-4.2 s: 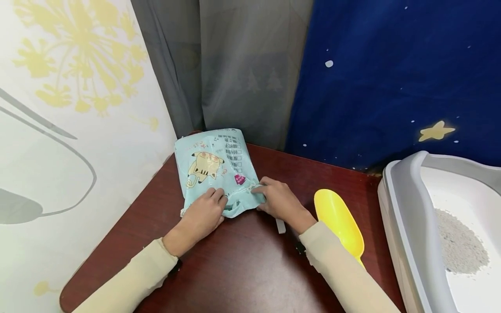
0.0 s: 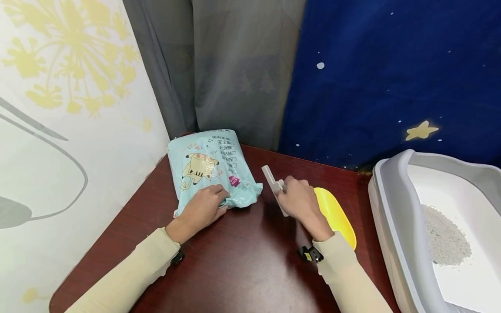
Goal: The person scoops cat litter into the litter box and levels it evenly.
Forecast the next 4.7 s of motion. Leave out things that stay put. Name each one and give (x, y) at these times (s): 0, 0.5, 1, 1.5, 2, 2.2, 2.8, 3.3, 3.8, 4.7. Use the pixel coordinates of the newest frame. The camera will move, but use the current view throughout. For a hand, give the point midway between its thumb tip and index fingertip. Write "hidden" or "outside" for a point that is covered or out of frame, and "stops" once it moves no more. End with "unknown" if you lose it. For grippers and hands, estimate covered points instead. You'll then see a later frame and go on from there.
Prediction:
long white sealing clip: (275, 188) (247, 195) (242, 197) (243, 195) (247, 197) (245, 196) (239, 196) (233, 197) (232, 198) (235, 200)
right hand: (275, 193) (256, 194) (248, 194) (251, 193) (255, 196) (252, 196) (242, 199) (238, 200) (237, 196) (242, 197)

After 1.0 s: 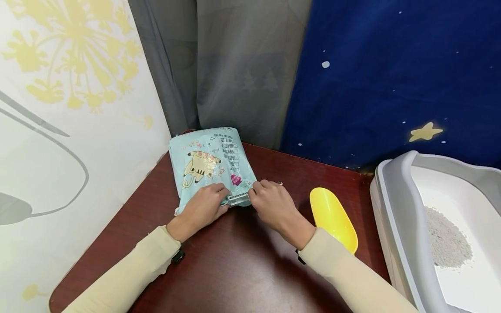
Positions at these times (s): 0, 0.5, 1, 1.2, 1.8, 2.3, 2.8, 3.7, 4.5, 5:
long white sealing clip: (245, 197) (245, 194) (250, 196) (247, 196) (241, 195) (235, 196) (234, 198) (237, 200) (243, 203) (244, 205)
right hand: (250, 193) (254, 193) (257, 195) (254, 195) (244, 199) (239, 200) (239, 195) (244, 197) (247, 199) (248, 203)

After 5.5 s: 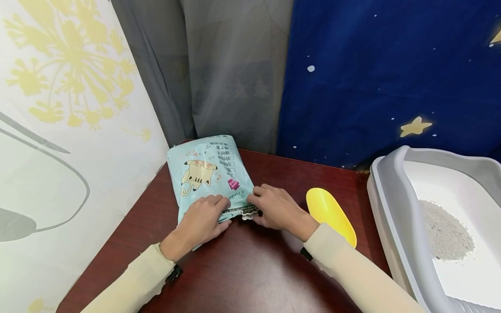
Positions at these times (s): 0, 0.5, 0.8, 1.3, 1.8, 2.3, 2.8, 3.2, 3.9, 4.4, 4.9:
right hand: (245, 211) (246, 214) (248, 214) (249, 212) (249, 213) (246, 226) (244, 223) (245, 219) (245, 213) stops

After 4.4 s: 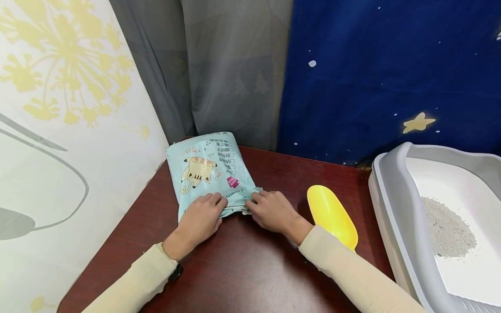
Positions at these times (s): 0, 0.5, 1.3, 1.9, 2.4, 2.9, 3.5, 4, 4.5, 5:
long white sealing clip: (241, 209) (241, 208) (242, 207) (243, 205) (249, 197) stops
left hand: (217, 212) (216, 211) (214, 210) (218, 208) (222, 205) (222, 205) (221, 206) (228, 204) (222, 202) (222, 208)
right hand: (245, 209) (246, 209) (245, 208) (248, 203) (251, 199) (248, 194) (255, 191) (258, 193) stops

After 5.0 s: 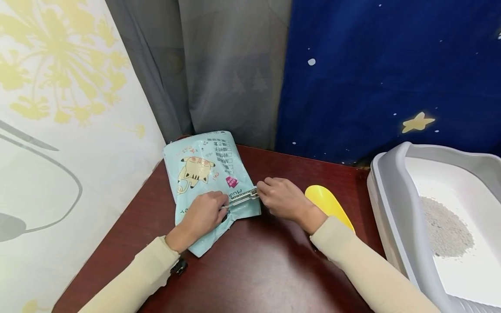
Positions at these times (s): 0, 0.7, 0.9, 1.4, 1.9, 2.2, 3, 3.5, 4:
long white sealing clip: (248, 196) (246, 195) (246, 196) (245, 199) (244, 200) (243, 201) (242, 203) (241, 204) hidden
right hand: (258, 191) (257, 190) (256, 190) (254, 192) (251, 192) (250, 193) (251, 198) (248, 201) unknown

